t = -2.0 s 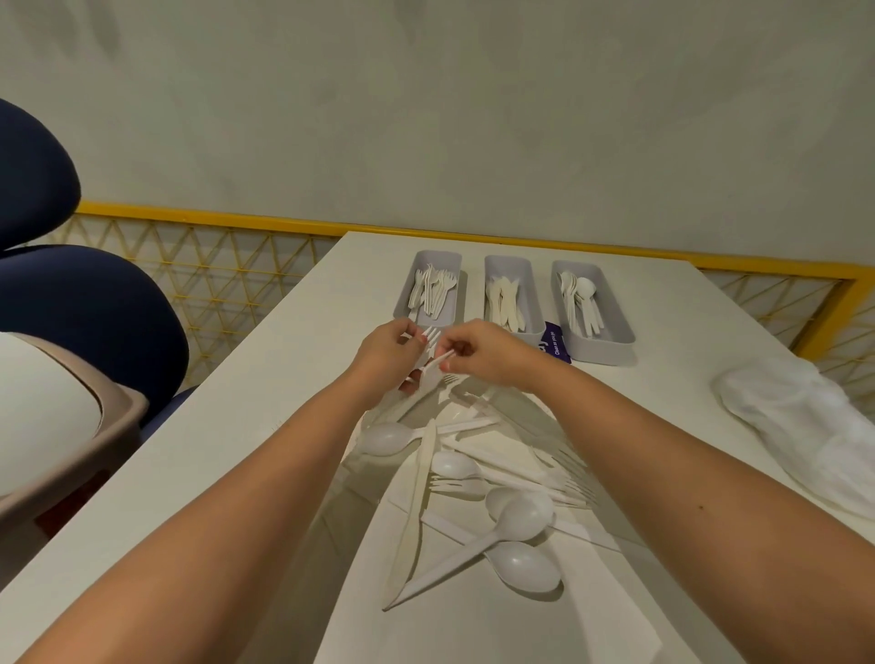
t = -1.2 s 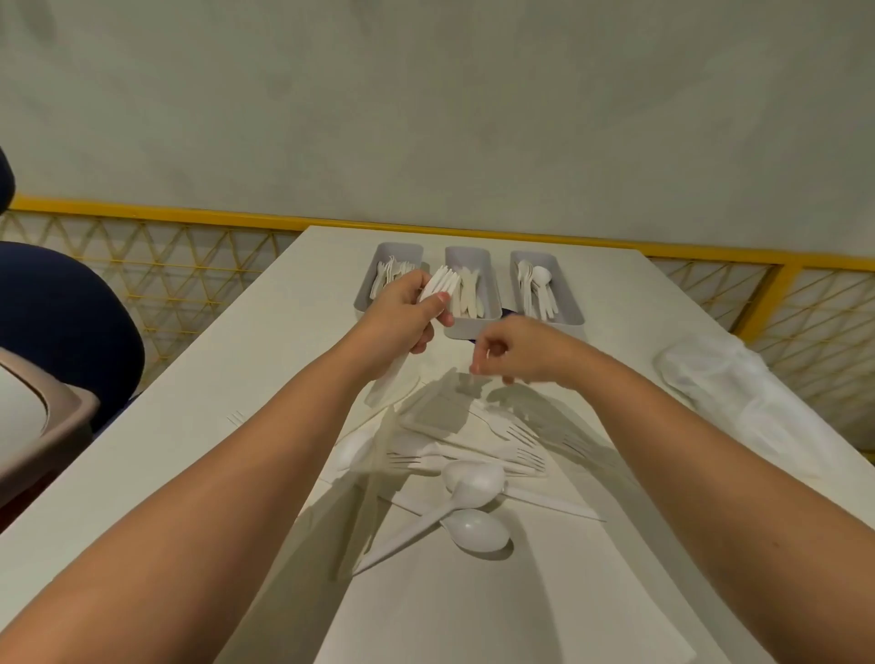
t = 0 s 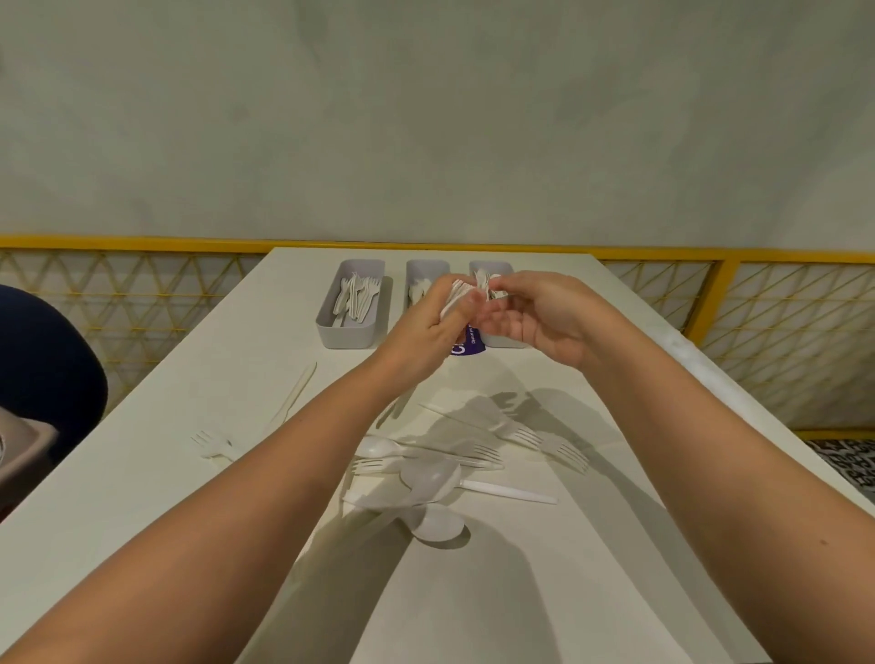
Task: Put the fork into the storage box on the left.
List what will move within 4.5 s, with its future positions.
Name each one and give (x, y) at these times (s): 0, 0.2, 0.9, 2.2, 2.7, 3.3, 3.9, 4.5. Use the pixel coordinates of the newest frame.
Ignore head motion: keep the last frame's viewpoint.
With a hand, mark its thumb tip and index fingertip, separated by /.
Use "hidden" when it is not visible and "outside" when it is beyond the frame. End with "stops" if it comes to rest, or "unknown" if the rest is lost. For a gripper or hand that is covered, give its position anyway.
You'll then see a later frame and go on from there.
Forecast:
bunch of white plastic forks: (432, 329) (419, 330) (416, 330) (366, 314) (370, 281) (361, 301) stops
left hand: (477, 286)/(483, 288) (452, 281)/(459, 290) (462, 288)/(455, 297) (354, 270)/(382, 299) (338, 324)/(345, 323) (338, 326)/(347, 323) (340, 380)/(333, 375) (342, 456)/(327, 432)
right hand: (491, 283)/(479, 282) (508, 360)/(504, 355) (497, 343)/(504, 360) (375, 341)/(365, 325) (373, 296)/(371, 296) (351, 301)/(360, 289) (369, 382)/(358, 378) (417, 405)/(413, 400)

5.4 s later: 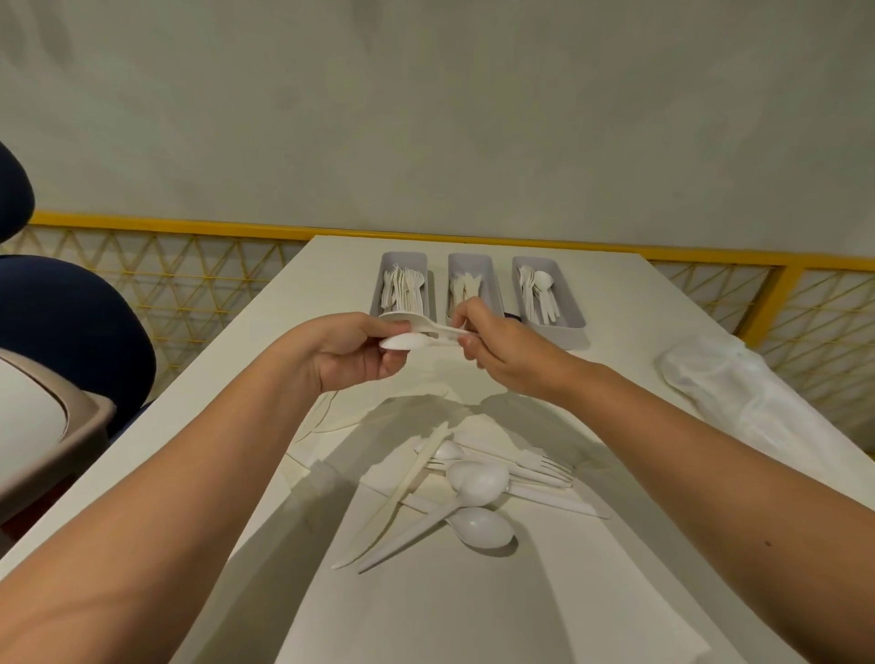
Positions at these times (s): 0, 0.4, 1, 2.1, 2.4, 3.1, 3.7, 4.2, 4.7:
small white plastic spoon: (427, 341) (483, 338) (498, 355) (477, 362) (474, 358) (550, 287) (535, 281) (536, 301) (536, 301)
large white plastic spoon: (447, 509) (447, 509) (456, 450) (460, 352) (466, 349) (552, 288) (538, 282) (543, 298) (543, 298)
left hand: (408, 329)/(422, 330) (464, 374)/(460, 401) (481, 424)/(480, 425) (446, 341)/(455, 322) (442, 342)/(464, 326) (467, 333)/(469, 303) (459, 339)/(466, 313) (464, 349)/(470, 338) (436, 474)/(446, 442)
right hand: (457, 337)/(451, 334) (500, 347)/(502, 357) (501, 374)/(506, 390) (448, 359)/(447, 368) (456, 372)/(446, 373) (552, 305)/(544, 300) (534, 282)/(530, 290) (527, 321)/(524, 315) (503, 367)/(498, 364)

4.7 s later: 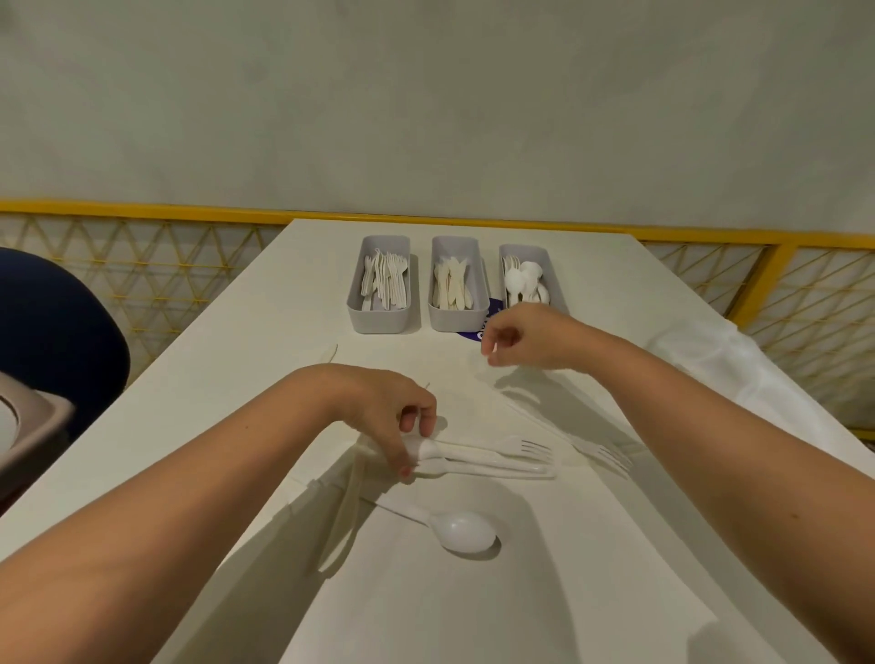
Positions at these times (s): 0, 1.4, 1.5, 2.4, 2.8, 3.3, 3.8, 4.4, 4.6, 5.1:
large white plastic spoon: (435, 520) (452, 511) (452, 474) (483, 312) (544, 284) (528, 283) stops
small white plastic spoon: (444, 456) (475, 419) (481, 413) (491, 322) (548, 287) (530, 285) (540, 288) (540, 288) hidden hidden
white plastic fork: (498, 445) (498, 445) (498, 445) (498, 445) (498, 445) (498, 445) (515, 440) (497, 354) (463, 318) (425, 335)
white plastic fork: (574, 441) (574, 441) (574, 441) (574, 441) (574, 441) (574, 441) (574, 441) (552, 350) (545, 334) (432, 325)
left hand: (415, 474)/(427, 439) (473, 519)/(467, 508) (476, 478)/(470, 477) (468, 298)/(468, 299) (512, 322)/(520, 300) (510, 321)/(519, 315) (537, 429)/(520, 410) (526, 361)/(529, 359) (490, 292)/(505, 303) (459, 298)/(472, 317)
right hand: (486, 358)/(482, 356) (494, 429)/(504, 433) (497, 425)/(504, 429) (492, 351)/(478, 348) (559, 303)/(550, 291) (540, 281)/(544, 271) (551, 396)/(555, 383) (566, 358)/(548, 370) (527, 347)/(522, 346) (466, 296)/(476, 278)

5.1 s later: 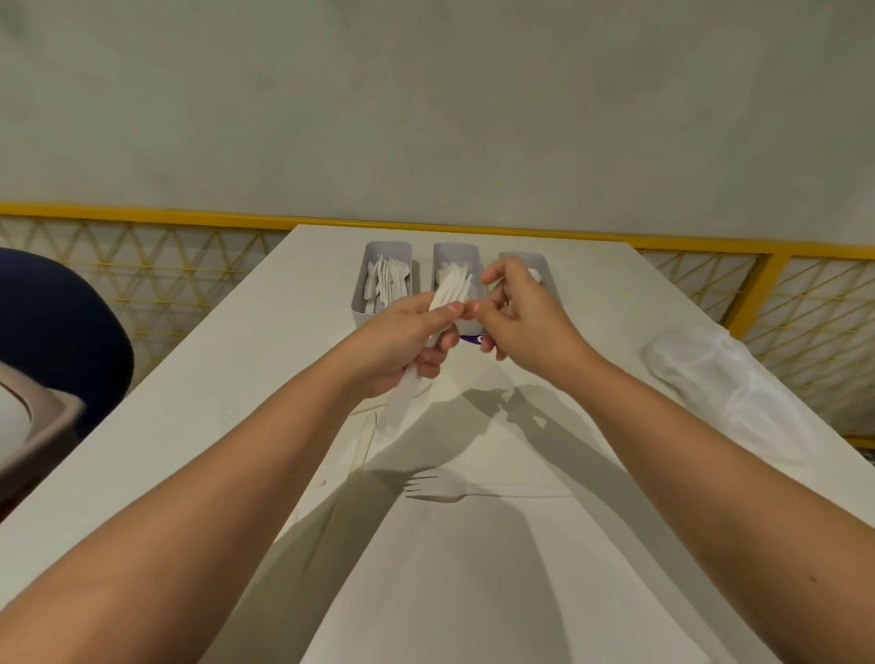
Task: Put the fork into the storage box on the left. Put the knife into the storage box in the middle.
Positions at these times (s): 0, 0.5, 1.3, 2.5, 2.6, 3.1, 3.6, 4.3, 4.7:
white plastic fork: (428, 335) (293, 339) (180, 369) (269, 364) (281, 356) (340, 297) (396, 268) (376, 279) (377, 279)
white plastic fork: (435, 326) (301, 337) (195, 366) (279, 364) (290, 356) (345, 299) (401, 272) (381, 282) hidden
white plastic fork: (476, 489) (449, 487) (275, 447) (259, 360) (272, 353) (333, 295) (391, 265) (371, 275) hidden
white plastic fork: (243, 429) (243, 429) (283, 442) (273, 359) (283, 353) (340, 297) (395, 268) (376, 278) hidden
cream plastic knife: (315, 381) (315, 381) hidden hidden hidden hidden hidden hidden (317, 358)
left hand: (461, 300)/(473, 318) (313, 286)/(325, 301) (188, 313)/(199, 324) (241, 296)/(290, 319) (261, 293)/(305, 312) (319, 267)/(336, 281) (354, 296)/(356, 294) (356, 293)/(348, 289) (317, 345)/(302, 349)
right hand: (467, 299)/(477, 282) (424, 508)/(429, 473) (219, 427)/(240, 414) (264, 297)/(260, 299) (276, 283)/(272, 290) (329, 303)/(319, 316) (401, 282)/(387, 286) (373, 271)/(366, 266) (353, 348)/(346, 346)

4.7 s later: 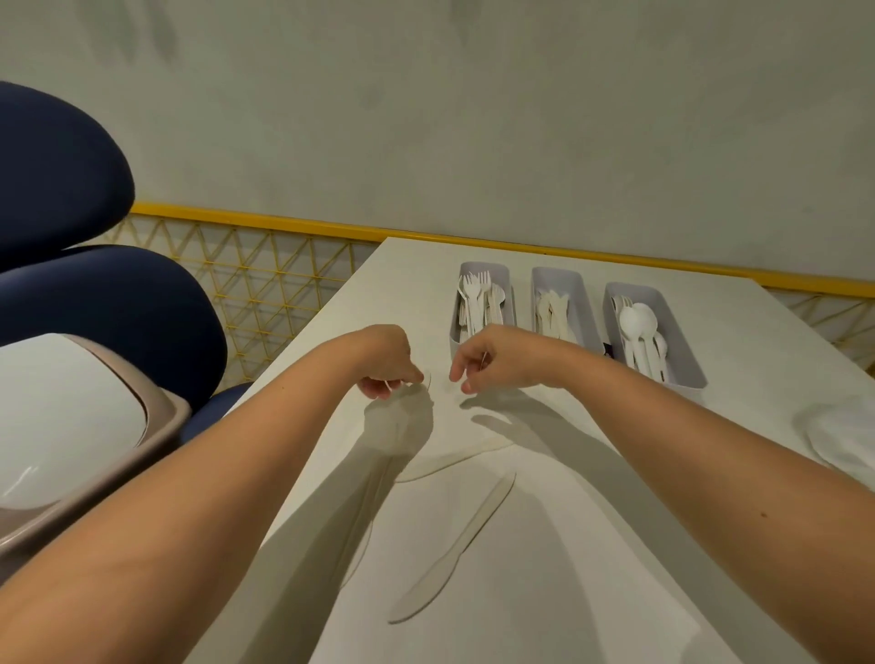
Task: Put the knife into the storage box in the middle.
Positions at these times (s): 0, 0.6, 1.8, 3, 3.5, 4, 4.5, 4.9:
cream plastic knife: (454, 550) (454, 550) (454, 550) (454, 550) (475, 512) (552, 420) (605, 434) (811, 389)
cream plastic knife: (417, 390) (391, 457) (490, 378) (518, 418) (496, 481) (556, 425) (611, 438) (805, 394)
cream plastic knife: (454, 459) (454, 459) (454, 459) (483, 463) (471, 437) (498, 420) (603, 438) (812, 396)
left hand: (418, 375)/(403, 380) (385, 469)/(365, 462) (450, 328)/(465, 323) (467, 463)/(459, 459) (451, 451)/(453, 456) (505, 432)/(504, 443) (597, 413)/(597, 417) (733, 493)/(734, 472)
right hand: (459, 386)/(449, 381) (446, 425)/(438, 425) (498, 395)/(487, 408) (503, 465)/(500, 471) (523, 527)/(532, 519) (532, 421)/(532, 446) (588, 423)/(564, 425) (779, 378)/(762, 401)

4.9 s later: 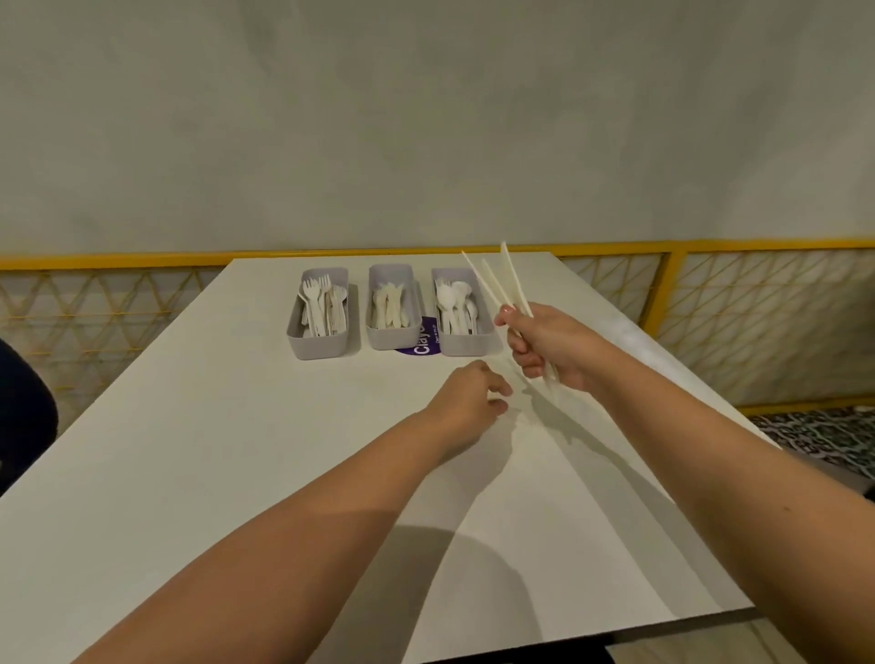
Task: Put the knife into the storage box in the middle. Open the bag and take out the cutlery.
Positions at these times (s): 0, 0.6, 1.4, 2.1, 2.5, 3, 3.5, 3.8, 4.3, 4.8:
cream plastic knife: (525, 312) (533, 334) (442, 319) (404, 287) (394, 303) stops
cream plastic knife: (517, 315) (528, 336) (441, 319) (404, 287) (394, 303) stops
cream plastic knife: (520, 315) (531, 336) (441, 318) (403, 287) (394, 303) stops
translucent white plastic bag: (628, 360) (628, 360) (628, 360) (628, 360) (628, 360) (628, 360) (628, 360) (622, 371) (571, 395) (469, 413)
left hand: (503, 398)/(507, 385) (464, 412)/(464, 406) (428, 328)/(431, 326) (381, 327)/(384, 329) (378, 330)/(384, 325) (406, 314)/(396, 302) (507, 346)/(506, 315) (536, 352)/(537, 320) (539, 370)/(539, 334) (469, 386)/(470, 374)
right hand: (502, 308)/(495, 326) (515, 323)/(507, 335) (426, 302)/(421, 317) (400, 291)/(392, 294) (394, 280)/(399, 281) (432, 295)/(434, 294) (553, 339)/(559, 313) (581, 363)/(631, 306) (546, 403)/(557, 348) (486, 391)/(481, 391)

